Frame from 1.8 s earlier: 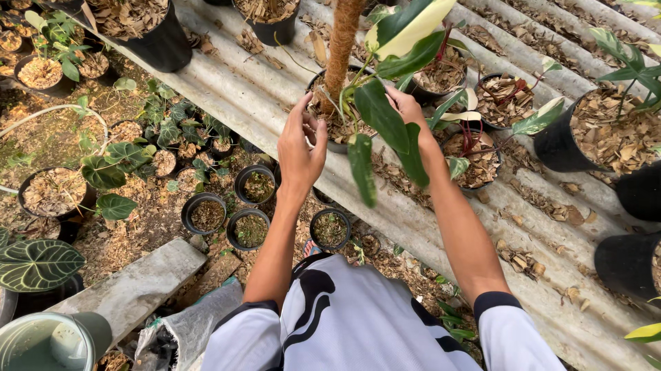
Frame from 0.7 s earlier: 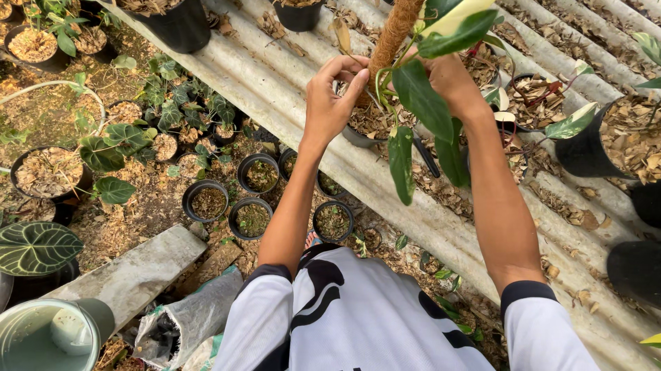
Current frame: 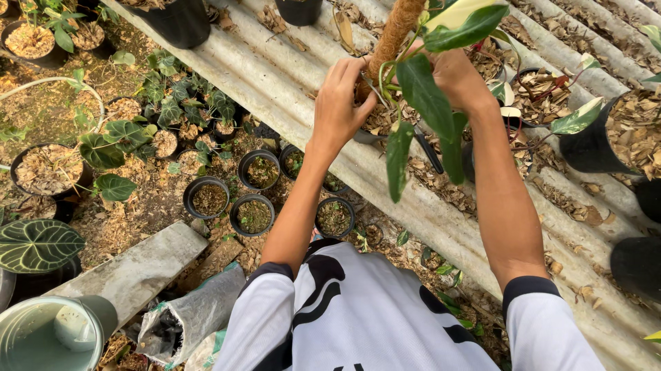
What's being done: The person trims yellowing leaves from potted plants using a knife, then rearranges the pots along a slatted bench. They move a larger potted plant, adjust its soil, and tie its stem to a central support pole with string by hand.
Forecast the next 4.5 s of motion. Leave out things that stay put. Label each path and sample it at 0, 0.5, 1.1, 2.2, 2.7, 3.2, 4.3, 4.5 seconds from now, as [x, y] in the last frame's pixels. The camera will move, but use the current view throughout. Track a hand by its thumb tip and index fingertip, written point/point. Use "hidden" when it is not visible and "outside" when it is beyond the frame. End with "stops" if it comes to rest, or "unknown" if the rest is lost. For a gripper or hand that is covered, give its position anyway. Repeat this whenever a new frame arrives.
variegated plant in black pot with support pole: [378, 91] [379, 103] [397, 130] stops
thin grey string: hidden hidden hidden hidden hidden [310, 267] [336, 265] [392, 302]
left hand: [371, 92]/[367, 59] [362, 100]/[348, 71] [333, 199]/[328, 182] [348, 369]/[345, 343] outside [312, 314]/[311, 308] [341, 318]/[340, 320] [340, 365]/[342, 370]
right hand: [404, 75]/[401, 68] [440, 88]/[436, 77] [388, 220]/[386, 211] [384, 346]/[358, 339] [378, 310]/[369, 302] [307, 279]/[307, 278] [341, 268]/[338, 265] [403, 277]/[396, 272]

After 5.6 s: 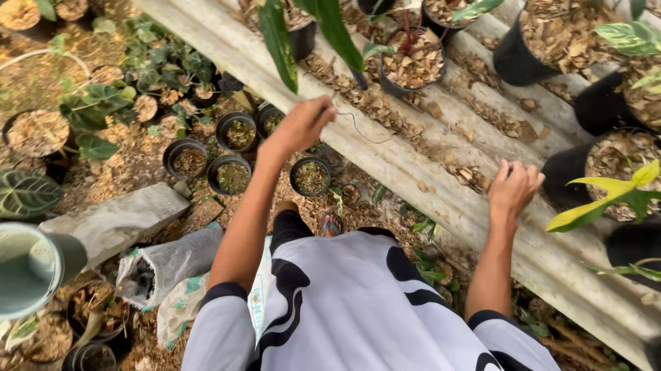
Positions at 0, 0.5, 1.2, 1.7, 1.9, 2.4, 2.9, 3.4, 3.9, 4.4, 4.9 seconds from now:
black-handled knife: [358, 76] [358, 76] [340, 117] [328, 144] [353, 153] [407, 148] [398, 152] [388, 136] [394, 126] [399, 118] [443, 128]
thin grey string: [353, 122] [368, 126] [327, 127] [299, 128] [303, 146] [340, 133] [382, 118] [400, 106] [414, 135] [421, 136] [445, 153]
left hand: [335, 113]/[329, 119] [358, 129]/[356, 124] [282, 103]/[292, 98] [298, 117]/[302, 116] [296, 137]/[305, 131] [345, 138]/[357, 150] [373, 122]/[373, 131] [366, 119]/[365, 129] [379, 87]/[382, 113] [392, 120]/[381, 128] [434, 141]/[424, 143]
right hand: [504, 156]/[508, 164] [396, 120]/[389, 111] [324, 56]/[328, 47] [329, 138]/[311, 133] [351, 137]/[339, 130] [384, 139]/[378, 141] [414, 136]/[386, 120] [391, 130]/[388, 110] [389, 130]/[394, 110] [401, 132]/[406, 112] [439, 136]/[461, 118]

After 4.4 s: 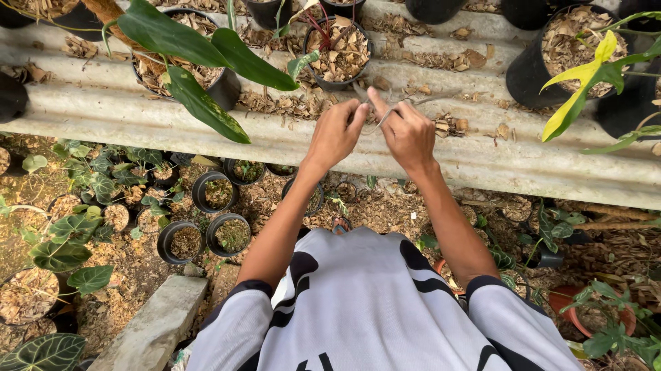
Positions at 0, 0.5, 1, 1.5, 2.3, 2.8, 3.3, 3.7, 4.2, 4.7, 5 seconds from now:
variegated plant in black pot with support pole: [188, 58] [188, 58] [188, 58] [188, 58] [188, 58] [188, 58] [188, 58] [188, 58] [188, 58] [175, 55] [160, 54]
black-handled knife: [367, 100] [412, 88] [437, 118] [456, 141] [482, 136] [477, 112] [485, 124] stops
thin grey string: [398, 106] [430, 110] [386, 140] [411, 6] [403, 58] [391, 47] [319, 92] [248, 173] [202, 188] [203, 170] [215, 138]
left hand: [364, 106]/[356, 118] [414, 104]/[405, 111] [379, 117]/[366, 143] [412, 14]/[414, 39] [435, 71]/[417, 66] [340, 40]/[352, 31] [288, 71]/[291, 65] [228, 109]/[231, 100] [102, 68]/[122, 69] [168, 80]/[165, 79] [167, 85]/[167, 87]
right hand: [377, 112]/[373, 92] [415, 97]/[428, 70] [451, 98]/[460, 72] [459, 141]/[462, 131] [485, 140]/[494, 126] [471, 108]/[479, 91] [330, 117]/[327, 110] [260, 142]/[251, 115] [213, 130]/[209, 132] [203, 125]/[206, 124] [212, 107]/[216, 112]

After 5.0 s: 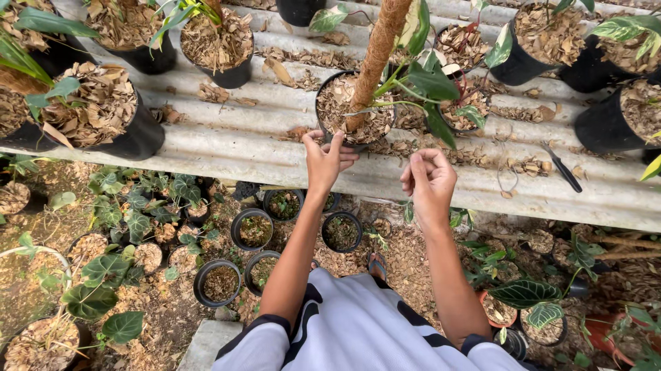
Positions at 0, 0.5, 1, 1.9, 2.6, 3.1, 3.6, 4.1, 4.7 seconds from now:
thin grey string: [411, 180] [360, 113] [358, 113] [357, 127] [348, 116] [348, 112] [353, 110] [356, 105] [343, 112]
left hand: [339, 133]/[325, 134] [311, 73]/[320, 72] [359, 70]/[371, 67] [318, 57]/[324, 69] [312, 76]/[321, 85] [339, 91]/[336, 97] [347, 98]/[345, 99] [348, 101]/[348, 86] [342, 98]/[341, 83]
right hand: [415, 155]/[412, 159] [410, 112]/[412, 123] [386, 87]/[383, 88] [374, 106]/[374, 92] [363, 107]/[369, 106] [361, 107]/[364, 99] [362, 108]/[365, 99] [359, 112]/[369, 108] [351, 109]/[356, 93]

